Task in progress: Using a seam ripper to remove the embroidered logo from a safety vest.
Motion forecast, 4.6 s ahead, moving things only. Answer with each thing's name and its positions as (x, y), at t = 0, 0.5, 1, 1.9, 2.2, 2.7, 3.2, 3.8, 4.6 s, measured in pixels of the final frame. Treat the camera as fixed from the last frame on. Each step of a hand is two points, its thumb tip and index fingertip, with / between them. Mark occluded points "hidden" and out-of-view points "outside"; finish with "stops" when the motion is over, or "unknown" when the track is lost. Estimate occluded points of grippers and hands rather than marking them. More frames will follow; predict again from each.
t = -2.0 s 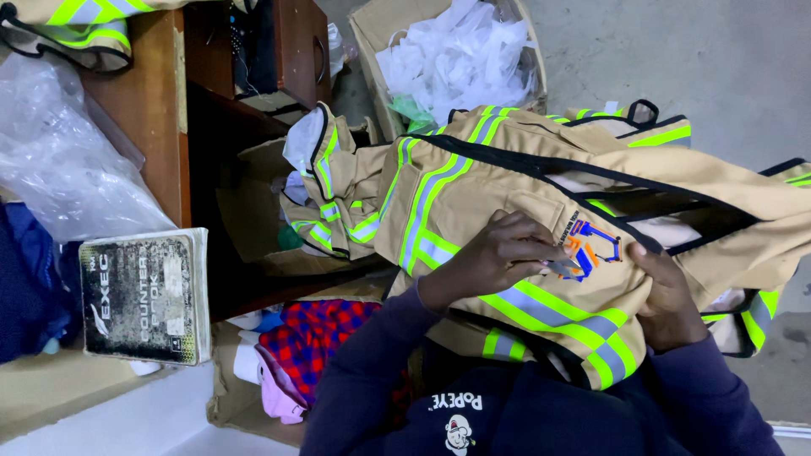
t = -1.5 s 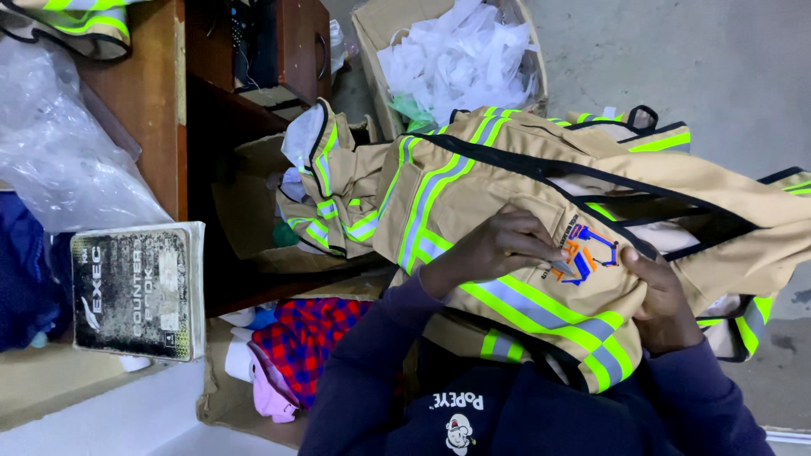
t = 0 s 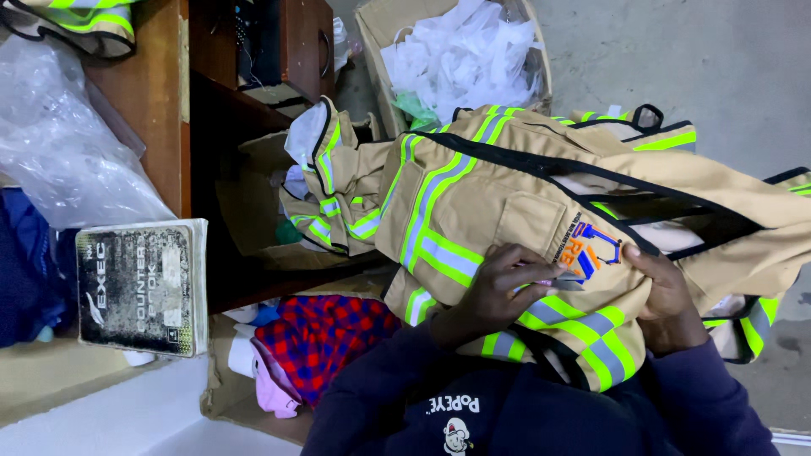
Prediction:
small metal thread snips: (558, 281) (565, 277) (556, 270) (561, 257) (560, 260) (570, 254) stops
left hand: (551, 288)/(563, 268) (553, 282)/(565, 266) (542, 275)/(552, 254) (553, 260)/(568, 246) (553, 263)/(568, 251) (559, 260)/(575, 239) (560, 261)/(573, 243) (563, 260)/(579, 249) (561, 259)/(580, 250)
right hand: (627, 248)/(588, 236) (623, 257)/(583, 236) (618, 259)/(593, 225) (619, 263)/(595, 229) (618, 264)/(591, 229) (613, 264)/(591, 226) (614, 265)/(591, 229) (631, 259)/(604, 230) (627, 259)/(597, 227)

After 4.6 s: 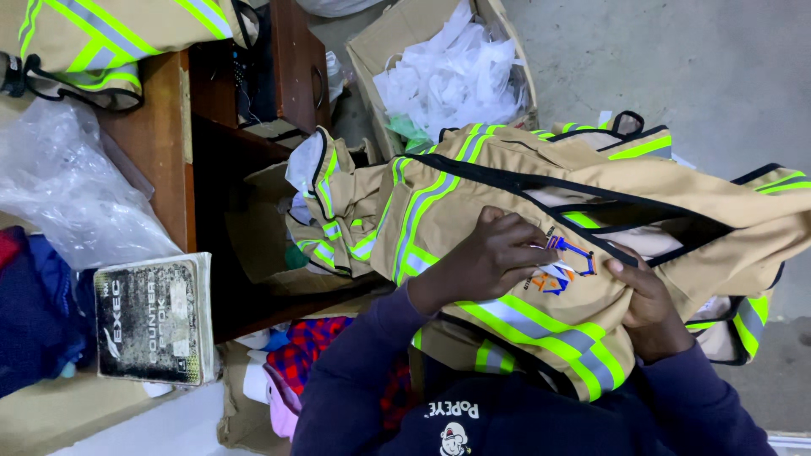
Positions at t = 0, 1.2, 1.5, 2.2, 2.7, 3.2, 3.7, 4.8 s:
small metal thread snips: (553, 269) (558, 272) (557, 272) (562, 266) (559, 264) (565, 256) (560, 257) (567, 270)

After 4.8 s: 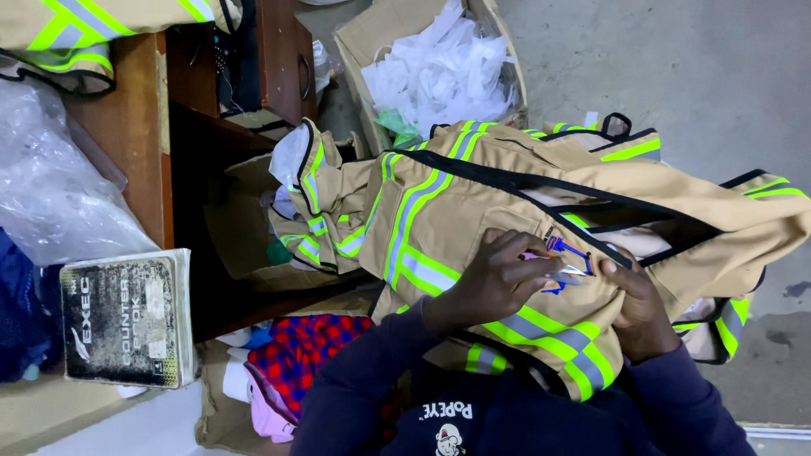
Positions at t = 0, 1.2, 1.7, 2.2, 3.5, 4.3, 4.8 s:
small metal thread snips: (561, 271) (561, 266) (563, 272) (567, 278) (544, 282) (564, 283) (540, 269)
left hand: (546, 282)/(564, 266) (550, 269)/(562, 262) (558, 279)/(564, 261) (560, 281)/(571, 272) (559, 292)/(552, 258) (574, 294)/(566, 272) (542, 281)/(537, 261)
right hand: (601, 266)/(573, 238) (598, 262)/(574, 242) (610, 258)/(568, 245) (606, 257)/(577, 240) (611, 260)/(605, 240) (606, 258)/(584, 235) (599, 261)/(578, 234)

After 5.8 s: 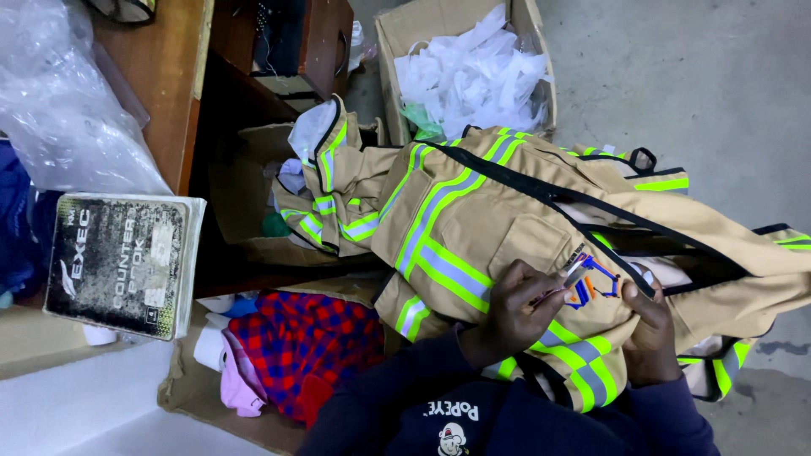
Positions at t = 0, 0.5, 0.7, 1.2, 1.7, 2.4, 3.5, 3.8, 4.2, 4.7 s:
tan safety vest with logo: (555, 256) (556, 255) (560, 252) (562, 251) (566, 249) stops
small metal thread snips: (568, 281) (576, 307) (595, 342) (537, 208) (549, 227) (562, 249) (601, 299) (588, 280) (585, 285) (587, 265)
left hand: (566, 292)/(564, 276) (584, 318)/(587, 297) (585, 353)/(624, 342) (557, 210)/(576, 178) (587, 277)/(607, 243) (547, 253)/(569, 216) (591, 278)/(598, 280) (600, 277)/(600, 272) (599, 284)/(598, 285) (593, 275)/(602, 242)
right hand: (626, 287)/(614, 261) (631, 286)/(616, 264) (631, 285)/(611, 253) (638, 297)/(617, 270) (651, 280)/(613, 254) (641, 275)/(615, 250) (629, 271)/(619, 258) (627, 268)/(617, 255) (629, 271)/(617, 260) (627, 276)/(616, 258)

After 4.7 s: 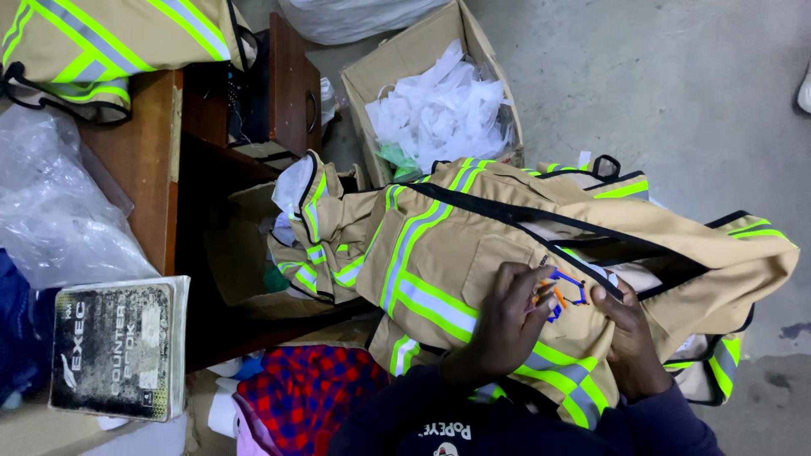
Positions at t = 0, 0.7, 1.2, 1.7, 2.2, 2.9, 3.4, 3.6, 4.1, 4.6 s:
tan safety vest with logo: (539, 274) (535, 273) (536, 272) (536, 272) (536, 272) (496, 275) (456, 282) (442, 291) (427, 280) (441, 283)
small metal thread snips: (542, 291) (550, 307) (551, 305) (556, 305) (559, 304) (534, 359) (409, 237) (425, 279) hidden hidden
left hand: (549, 301)/(552, 267) (555, 322)/(563, 301) (559, 318)/(565, 299) (554, 311)/(560, 300) (560, 314)/(567, 306) (532, 382)/(555, 385) (408, 239)/(410, 235) (419, 297)/(419, 292) (345, 240)/(344, 242) (277, 198)/(281, 201)
right hand: (595, 291)/(585, 273) (591, 282)/(583, 270) (591, 284)/(583, 272) (590, 284)/(583, 274) (590, 284)/(583, 273) (603, 277)/(534, 309) unknown

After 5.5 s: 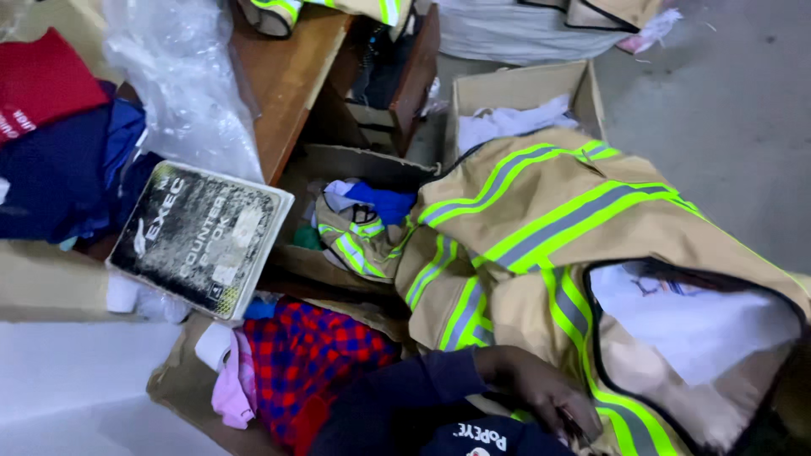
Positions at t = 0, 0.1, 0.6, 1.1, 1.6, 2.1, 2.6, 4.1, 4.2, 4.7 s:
tan safety vest with logo: (758, 381) (801, 399) stops
small metal thread snips: (570, 424) (570, 423) (536, 323) (517, 273) (503, 294) (484, 301) hidden (608, 389) (609, 389) (613, 401)
tan safety vest with logo: (596, 266) (607, 276) (629, 271) (605, 283) (616, 293) (592, 295) (583, 306) (612, 298) (613, 298) (607, 307)
left hand: (566, 446)/(585, 451) (568, 446)/(570, 439) (552, 308)/(559, 308) (535, 310)/(536, 304) (538, 317)/(528, 308) (507, 331)/(499, 327) (499, 340)/(499, 318) (594, 410)/(605, 375) (593, 408)/(604, 374) (594, 413)/(611, 384)
right hand: (754, 279)/(783, 246) (727, 290)/(764, 264) (569, 382)/(578, 336) (628, 336)/(616, 321) (689, 329)/(660, 303) (638, 333)/(631, 334) (639, 383)/(682, 363) (678, 384)/(645, 342) (678, 381)/(642, 344) (676, 389)/(650, 351)

